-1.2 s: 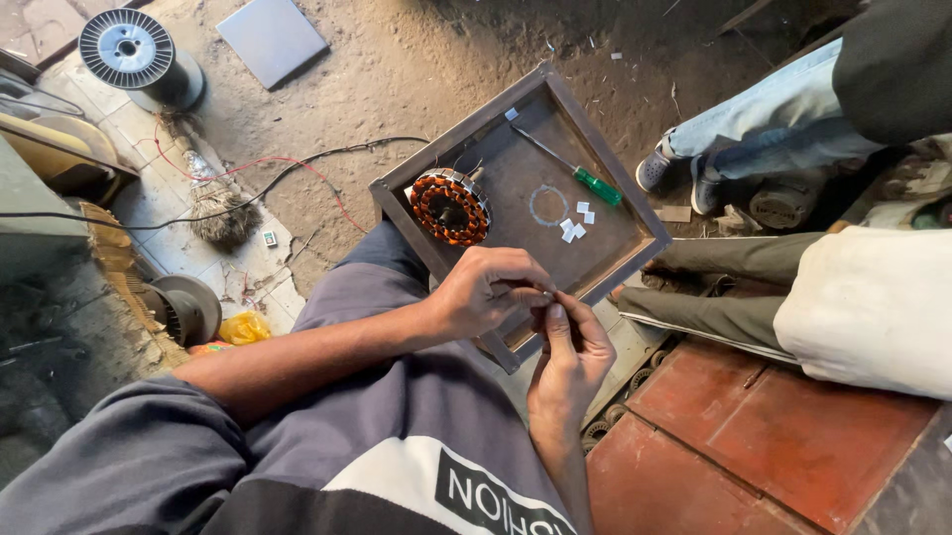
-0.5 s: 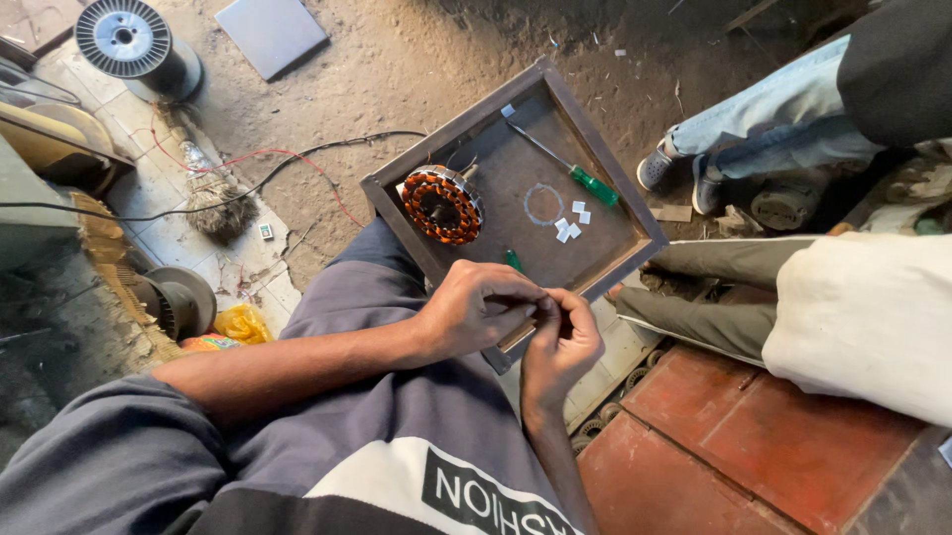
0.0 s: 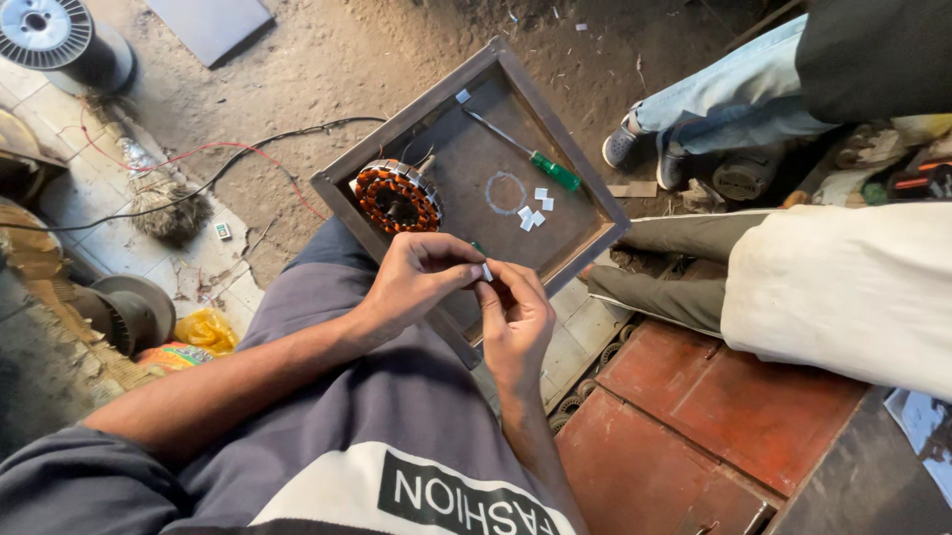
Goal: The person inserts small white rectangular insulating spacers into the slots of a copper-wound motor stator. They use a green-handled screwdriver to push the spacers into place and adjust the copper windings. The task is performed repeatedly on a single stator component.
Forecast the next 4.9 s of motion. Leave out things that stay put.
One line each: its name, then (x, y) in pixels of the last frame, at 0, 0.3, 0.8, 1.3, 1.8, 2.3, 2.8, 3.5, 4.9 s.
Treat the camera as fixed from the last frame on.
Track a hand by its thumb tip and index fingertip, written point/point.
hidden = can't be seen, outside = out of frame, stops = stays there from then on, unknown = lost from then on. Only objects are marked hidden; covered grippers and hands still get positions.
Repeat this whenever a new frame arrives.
copper-wound motor stator: (397, 199) (397, 199) (427, 218) (438, 186) (438, 173) (444, 183) (445, 195) (452, 214) (455, 249)
small white insulating spacer: (486, 272) (462, 286) (483, 277) (459, 217) (463, 216) (476, 223) (481, 218) (498, 233) hidden
left hand: (474, 270)/(481, 264) (407, 254)/(404, 218) (415, 231)/(419, 186) (438, 214)/(434, 193) (441, 209)/(443, 192) (443, 212)/(447, 191) (439, 207)/(445, 197) (431, 209)/(440, 204) (456, 226)/(460, 218)
right hand: (486, 282)/(488, 266) (473, 286)/(469, 280) (481, 277)/(481, 269) (463, 221)/(466, 197) (467, 215)/(468, 203) (478, 225)/(480, 213) (483, 211)/(496, 210) (505, 246)/(500, 226) (512, 250)/(516, 237)

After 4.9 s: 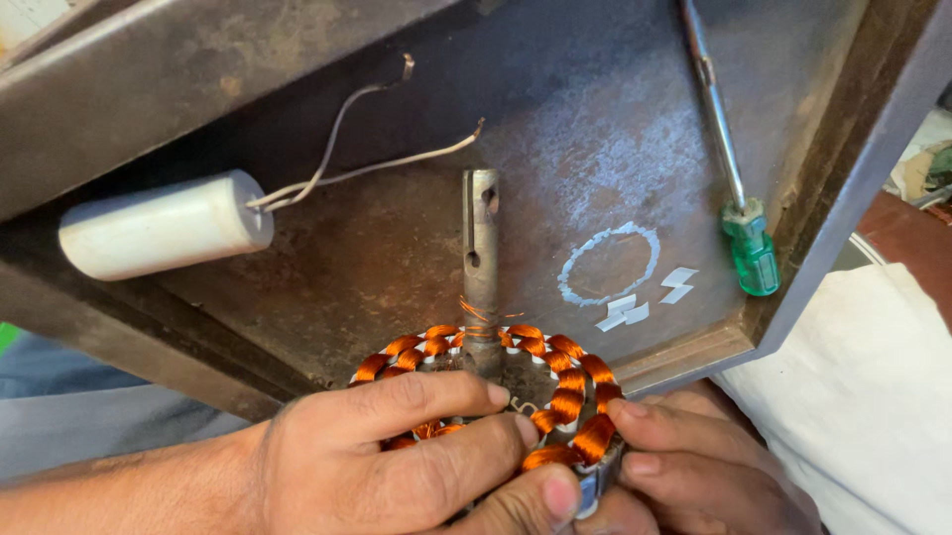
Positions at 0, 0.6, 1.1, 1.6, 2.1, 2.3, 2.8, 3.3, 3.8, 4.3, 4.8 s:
copper-wound motor stator: (491, 404) (509, 411) (482, 373) (418, 357) (434, 374) (434, 374) (434, 374) (434, 374) (434, 374) (434, 374) (422, 394)
small white insulating spacer: (678, 276) (678, 276) (652, 302) (608, 384) outside hidden hidden hidden hidden outside (487, 506)
left hand: (547, 492)/(570, 474) outside outside outside outside outside outside outside outside outside outside
right hand: (637, 493)/(662, 468) (658, 517)/(760, 458) (687, 355)/(712, 348) (630, 451)/(643, 437) outside outside outside outside outside outside outside

